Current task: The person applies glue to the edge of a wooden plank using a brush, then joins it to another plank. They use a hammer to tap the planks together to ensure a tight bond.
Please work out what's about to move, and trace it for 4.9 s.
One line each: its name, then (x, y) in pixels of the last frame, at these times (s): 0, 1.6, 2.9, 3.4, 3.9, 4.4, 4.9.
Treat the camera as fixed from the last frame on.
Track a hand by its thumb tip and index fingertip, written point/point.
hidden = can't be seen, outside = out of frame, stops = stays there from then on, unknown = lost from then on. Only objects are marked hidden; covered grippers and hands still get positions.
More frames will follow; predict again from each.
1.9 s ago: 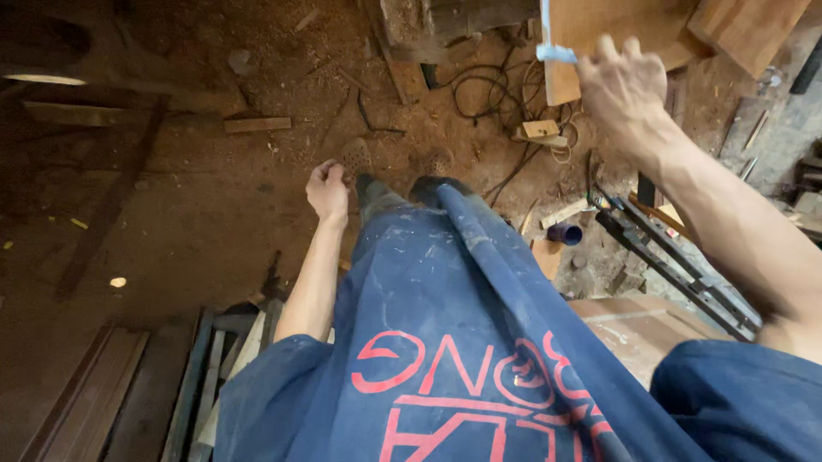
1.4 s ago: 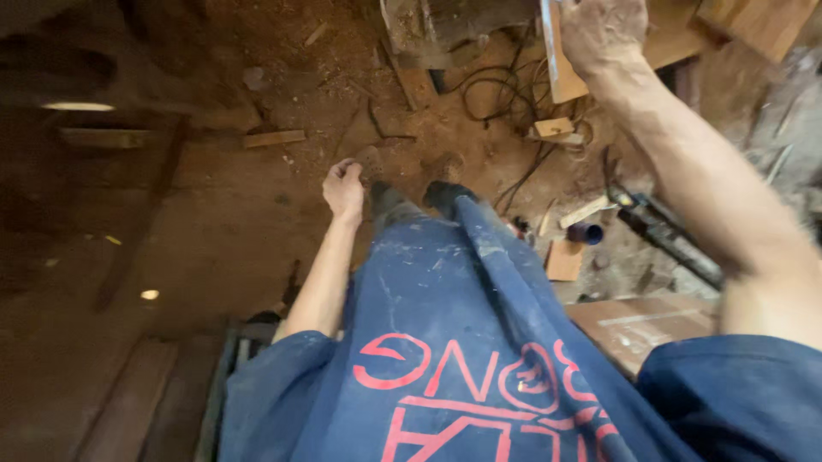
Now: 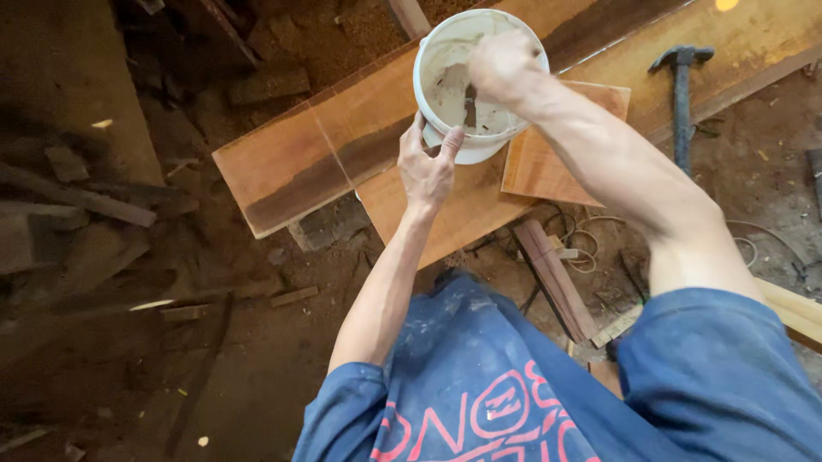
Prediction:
wooden glue spreader stick: hidden (377, 185) hidden (431, 273) (431, 313) (439, 305) (417, 253)
white plastic glue bucket: (475, 87) (483, 156) stops
left hand: (459, 130)/(421, 109) (297, 331)/(297, 327) (320, 326)/(319, 320) (319, 332)/(320, 326) (334, 331)/(334, 325) (332, 328)/(331, 322) (327, 334)/(327, 328)
right hand: (490, 90)/(492, 80) (391, 193)/(392, 186) (402, 239)/(398, 232) (454, 285)/(441, 268) (449, 333)/(445, 322) (444, 312)/(453, 316) (435, 258)/(438, 257)

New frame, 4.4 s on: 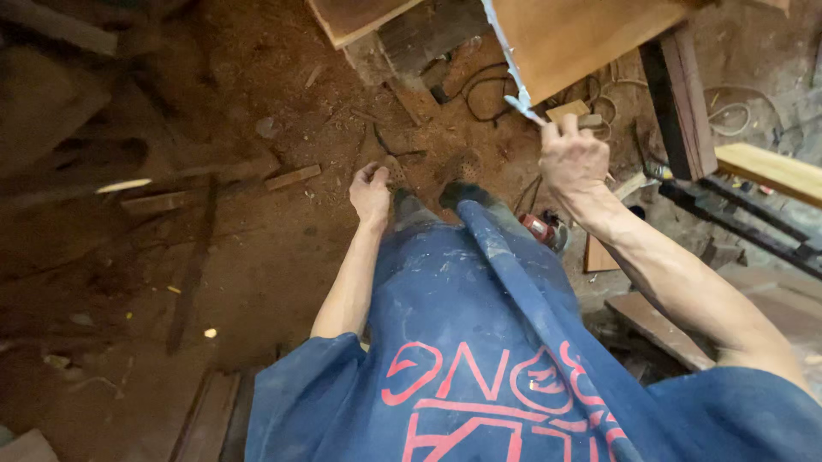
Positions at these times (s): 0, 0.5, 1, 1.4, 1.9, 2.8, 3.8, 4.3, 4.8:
wooden glue spreader stick: (539, 121) (518, 49) (525, 11) (521, 70) (535, 5) (783, 58) outside (780, 1) (818, 5)
left hand: (383, 169)/(377, 165) (375, 177)/(371, 173) (373, 175)/(370, 172) (374, 169)/(373, 168) (367, 174)/(362, 169) (709, 75)/(732, 35) (602, 37)/(594, 9) (601, 41)/(604, 18) (603, 43)/(610, 16)
right hand: (547, 127)/(555, 133) (546, 53)/(548, 53) (551, 23)/(555, 36) (535, 84)/(538, 87) (544, 36)/(544, 37) (731, 29)/(739, 58) (772, 46)/(809, 5) (760, 34)/(785, 10) (792, 43)/(818, 16)

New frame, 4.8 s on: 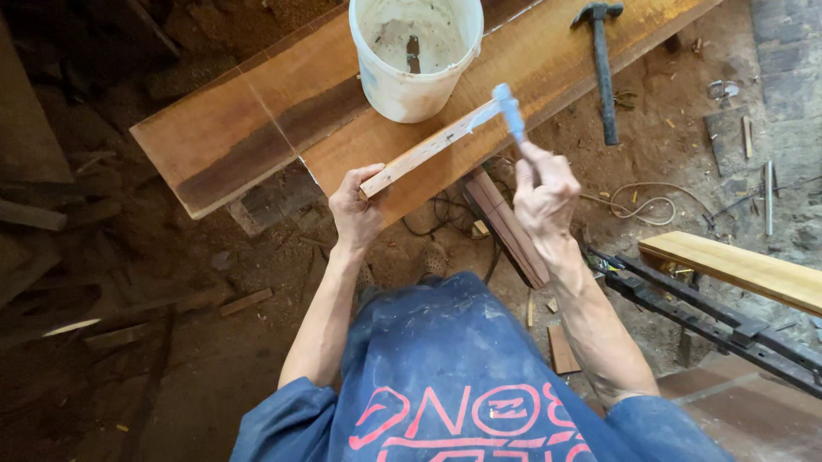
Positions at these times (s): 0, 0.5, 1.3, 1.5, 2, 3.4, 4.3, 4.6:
wooden glue spreader stick: (520, 139) (495, 162) (445, 46) (462, 47) (511, 52) (471, 173) (441, 194) (433, 204)
small square wooden board: (434, 145) (434, 148) (429, 147) (424, 140) (431, 142) (444, 141) (451, 143) (452, 147)
left hand: (387, 182)/(379, 166) (389, 181)/(380, 166) (383, 179)/(378, 166) (382, 180)/(373, 165) (385, 178)/(375, 164) (388, 181)/(389, 163) (404, 179)/(395, 164) (401, 180)/(396, 165)
right hand: (519, 164)/(523, 146) (507, 186)/(508, 167) (483, 50)/(470, 48) (428, 40)/(423, 35) (549, 73)/(544, 60) (491, 186)/(486, 175) (457, 208)/(451, 195) (444, 219)/(437, 205)

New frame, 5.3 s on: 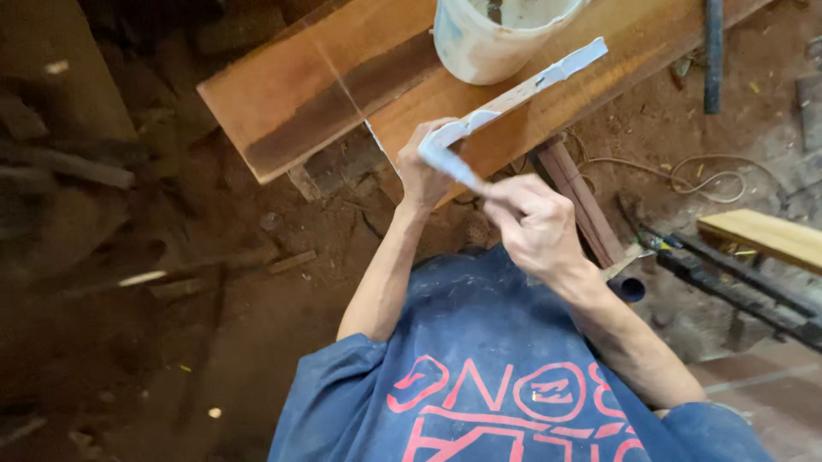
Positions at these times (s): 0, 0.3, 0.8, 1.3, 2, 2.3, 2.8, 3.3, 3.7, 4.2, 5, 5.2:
wooden glue spreader stick: (475, 184) (514, 151) (508, 182) (511, 149) (500, 168) (491, 168) (518, 153) (524, 155) (531, 148) (531, 168) (483, 163) (490, 166)
right hand: (493, 199)/(491, 182) (527, 178)/(527, 160) (521, 200)/(520, 183) (528, 177)/(527, 158) (513, 197)/(512, 179) (504, 203)/(502, 190) (523, 185)/(522, 167) (533, 176)/(530, 162) (544, 174)/(544, 158) (536, 187)/(537, 165) (499, 197)/(494, 179) (498, 199)/(494, 178)

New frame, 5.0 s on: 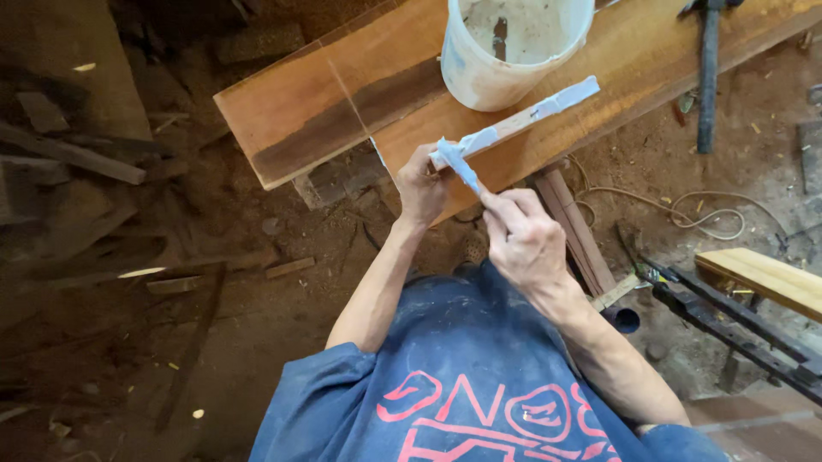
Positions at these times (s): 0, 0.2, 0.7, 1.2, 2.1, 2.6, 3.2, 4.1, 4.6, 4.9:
wooden glue spreader stick: (478, 187) (485, 190) (523, 188) (576, 153) (576, 157) (516, 198) (497, 202) (515, 184) (521, 204) (556, 173)
small square wooden board: (515, 124) (517, 126) (515, 129) (515, 126) (513, 127) (522, 130) (524, 127) (526, 134) (529, 138) (520, 127)
right hand: (491, 221)/(488, 203) (491, 222)/(487, 202) (527, 214)/(529, 194) (581, 180)/(584, 165) (574, 195)/(581, 181) (519, 217)/(525, 202) (496, 236)/(500, 220) (528, 213)/(527, 193) (534, 219)/(536, 200) (569, 208)/(572, 195)

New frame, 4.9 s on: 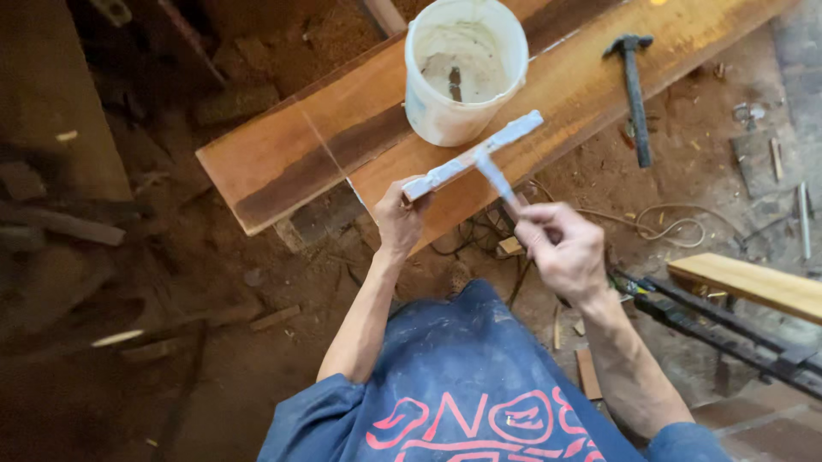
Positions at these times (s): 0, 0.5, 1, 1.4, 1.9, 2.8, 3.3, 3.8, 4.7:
wooden glue spreader stick: (507, 195) (511, 137) (460, 57) (520, 49) (570, 205) (610, 330) (612, 301) hidden hidden
white plastic glue bucket: (464, 72) (464, 72) (464, 72) (501, 31) (716, 296) (560, 333) (551, 313) stops
small square wooden board: (471, 158) (429, 172) (399, 190) (417, 180) (570, 160) (615, 290) (611, 284) (678, 273) (460, 280)
left hand: (430, 191)/(421, 178) (382, 188)/(374, 181) (358, 206)/(348, 195) (375, 186)/(368, 172) (513, 151)/(506, 138) (609, 288)/(602, 285) (604, 289)/(598, 286) (664, 279)/(652, 274) (407, 299)/(403, 292)
right hand: (521, 224)/(523, 212) (523, 177)/(527, 162) (504, 26)/(522, 22) (545, 41)/(542, 54) (774, 318)/(778, 330) (606, 340)/(605, 348) (603, 323)/(599, 328) (719, 224)/(720, 222) (605, 216)/(603, 213)

